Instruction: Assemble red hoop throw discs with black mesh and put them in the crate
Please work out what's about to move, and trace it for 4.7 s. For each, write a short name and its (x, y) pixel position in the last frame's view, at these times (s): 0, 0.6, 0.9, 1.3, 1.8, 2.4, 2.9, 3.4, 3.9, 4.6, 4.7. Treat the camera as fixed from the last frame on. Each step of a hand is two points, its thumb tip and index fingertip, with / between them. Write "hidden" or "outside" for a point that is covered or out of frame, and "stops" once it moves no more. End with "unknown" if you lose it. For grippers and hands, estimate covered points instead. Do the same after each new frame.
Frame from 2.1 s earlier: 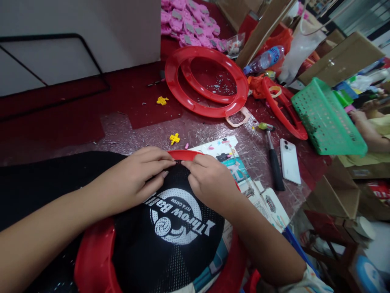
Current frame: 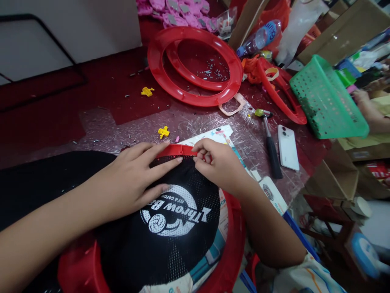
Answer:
red plastic hoop frame: (155, 236) (156, 238) (162, 244) (161, 249) (165, 240) (164, 241) (163, 239) (162, 240) stops
black mesh disc with Throw Ball logo: (163, 218) (164, 218) (166, 221) (160, 227) (162, 226) (161, 223) stops
left hand: (166, 183)/(181, 159) (165, 182)/(183, 159) (164, 183)/(180, 162) (157, 190)/(169, 162) (193, 167)/(190, 165) (195, 159)/(183, 164) (193, 158)/(182, 165) (190, 159)/(185, 157) (189, 174)/(198, 165) stops
right hand: (199, 158)/(192, 156) (199, 158)/(189, 161) (195, 165)/(193, 169) (190, 172)/(193, 172) (198, 171)/(195, 175) (203, 165)/(196, 169) (202, 165)/(193, 167) (204, 168)/(198, 168) (212, 166)/(206, 166) stops

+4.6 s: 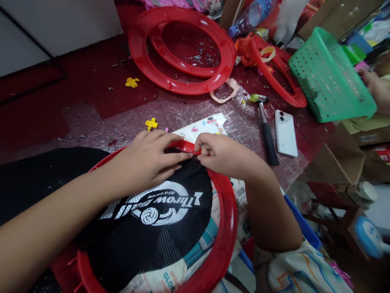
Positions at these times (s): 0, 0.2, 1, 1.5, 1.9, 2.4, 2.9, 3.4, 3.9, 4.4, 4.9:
red plastic hoop frame: (151, 227) (151, 227) (138, 227) (139, 225) (134, 226) (133, 224) (133, 223) (133, 223) (136, 221) stops
black mesh disc with Throw Ball logo: (151, 212) (150, 212) (135, 216) (134, 216) (132, 218) (136, 215) (137, 215) (137, 216) (141, 214) stops
left hand: (178, 165)/(191, 157) (178, 166)/(191, 157) (142, 152)/(141, 143) (151, 135)/(153, 134) (163, 148)/(162, 150) (162, 140)/(156, 146) (161, 142)/(154, 148) (160, 143)/(157, 141) (166, 160)/(178, 149) stops
right hand: (204, 156)/(197, 154) (205, 156)/(196, 154) (173, 164)/(183, 166) (173, 168)/(176, 168) (174, 160)/(162, 159) (180, 153)/(165, 145) (179, 151)/(165, 144) (178, 150)/(177, 149) (187, 149)/(188, 156) (188, 147)/(187, 155) (189, 146)/(190, 155)

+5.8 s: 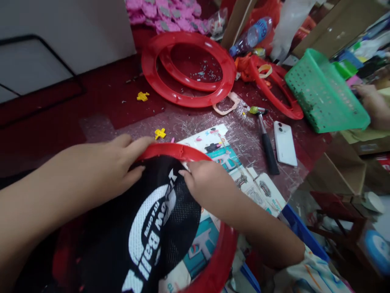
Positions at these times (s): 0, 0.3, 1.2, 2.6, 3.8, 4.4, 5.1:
red plastic hoop frame: (145, 230) (159, 219) (146, 232) stops
black mesh disc with Throw Ball logo: (145, 230) (153, 221) (155, 230) stops
left hand: (143, 162)/(149, 140) (169, 160)/(173, 156) (166, 153)/(163, 158) (162, 153)/(159, 158) (171, 155)/(166, 160) (168, 155)/(164, 161) (174, 154)/(166, 161)
right hand: (181, 172)/(188, 179) (181, 173)/(184, 176) (187, 162)/(175, 157) (180, 161)/(170, 159) (184, 157)/(184, 163) stops

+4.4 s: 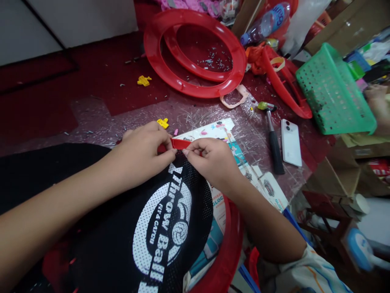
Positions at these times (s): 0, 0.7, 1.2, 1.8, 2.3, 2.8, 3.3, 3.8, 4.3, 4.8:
left hand: (173, 149)/(167, 154) (179, 148)/(170, 154) (158, 145)/(157, 137) (159, 155)/(163, 147) (160, 146)/(155, 150) (155, 145)/(150, 149) (154, 142)/(150, 148) (154, 144)/(151, 148) (176, 147)/(175, 153) (171, 147)/(168, 153)
right hand: (188, 151)/(187, 157) (188, 152)/(187, 156) (189, 184)/(190, 188) (180, 166)/(171, 156) (183, 156)/(173, 160) (181, 151)/(167, 148) (180, 151)/(165, 148) (180, 151)/(169, 148) (188, 153)/(181, 141) (186, 147)/(179, 138)

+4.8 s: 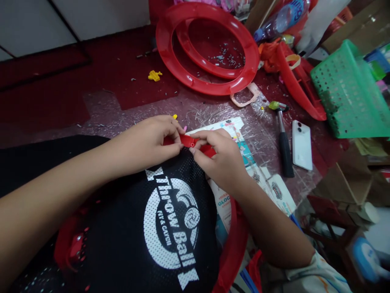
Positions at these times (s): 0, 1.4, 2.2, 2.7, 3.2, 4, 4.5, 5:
black mesh disc with Throw Ball logo: (163, 223) (164, 224) (162, 225) (167, 221) (168, 217) (168, 218) (168, 217) (167, 222)
left hand: (181, 144)/(177, 150) (180, 143)/(175, 148) (190, 155)/(193, 154) (183, 145)/(178, 150) (181, 138)/(172, 145) (182, 138)/(172, 145) (182, 136)/(174, 144) (177, 138)/(172, 139)
right hand: (196, 145)/(189, 136) (193, 146)/(185, 137) (192, 172)/(192, 175) (197, 154)/(185, 154) (195, 150)/(183, 146) (198, 149)/(184, 146) (194, 149)/(182, 145) (193, 157)/(193, 154)

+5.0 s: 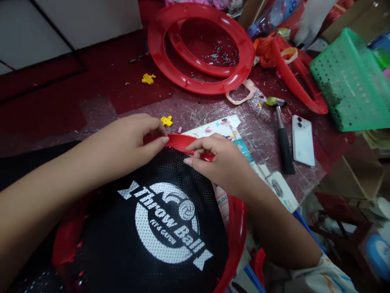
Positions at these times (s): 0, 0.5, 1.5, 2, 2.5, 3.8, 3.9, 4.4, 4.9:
red plastic hoop frame: (151, 225) (152, 225) (146, 229) (142, 231) (150, 231) (148, 225) (149, 225) (166, 222) (166, 223)
black mesh disc with Throw Ball logo: (161, 222) (163, 222) (159, 226) (155, 225) (164, 225) (161, 222) (162, 222) (177, 218) (177, 218)
left hand: (170, 139)/(166, 140) (182, 145)/(177, 153) (174, 145)/(168, 151) (183, 150)/(186, 152) (184, 144)/(179, 153) (185, 149)/(181, 150) (187, 154)/(182, 156) (186, 142)/(176, 149) (184, 142)/(174, 150)
right hand: (187, 157)/(187, 154) (196, 147)/(189, 141) (193, 148)/(189, 146) (187, 170)/(192, 178) (193, 149)/(197, 156) (193, 166)/(198, 176) (195, 164)/(200, 172) (201, 148)/(205, 157) (202, 149)/(204, 158)

